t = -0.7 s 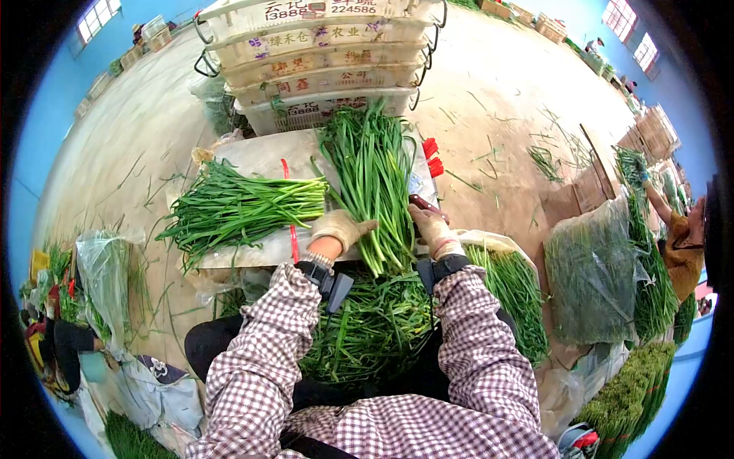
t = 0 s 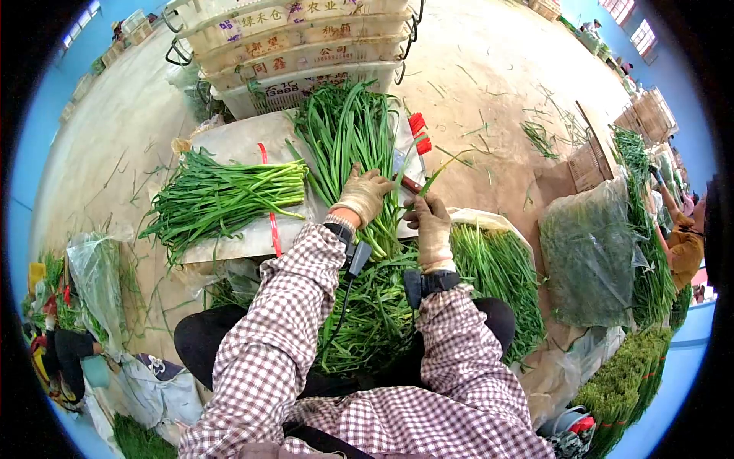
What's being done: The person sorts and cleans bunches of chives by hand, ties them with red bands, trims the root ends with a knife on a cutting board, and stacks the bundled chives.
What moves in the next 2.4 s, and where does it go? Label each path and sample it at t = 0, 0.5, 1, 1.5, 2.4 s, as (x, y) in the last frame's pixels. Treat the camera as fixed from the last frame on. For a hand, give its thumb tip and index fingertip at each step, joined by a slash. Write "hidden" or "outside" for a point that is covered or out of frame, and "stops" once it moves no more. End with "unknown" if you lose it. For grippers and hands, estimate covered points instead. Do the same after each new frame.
single yellowed chive leaf: (438, 172) (413, 173) (427, 166) (448, 204) hidden
left hand: (377, 196)/(393, 183) (392, 194)/(404, 185) (396, 193)/(397, 184) (387, 210)/(396, 203) (358, 190)/(367, 205)
right hand: (418, 197)/(415, 196) (398, 198)/(398, 197) (403, 193)/(399, 197) (419, 265)/(415, 270) (345, 210)/(345, 210)

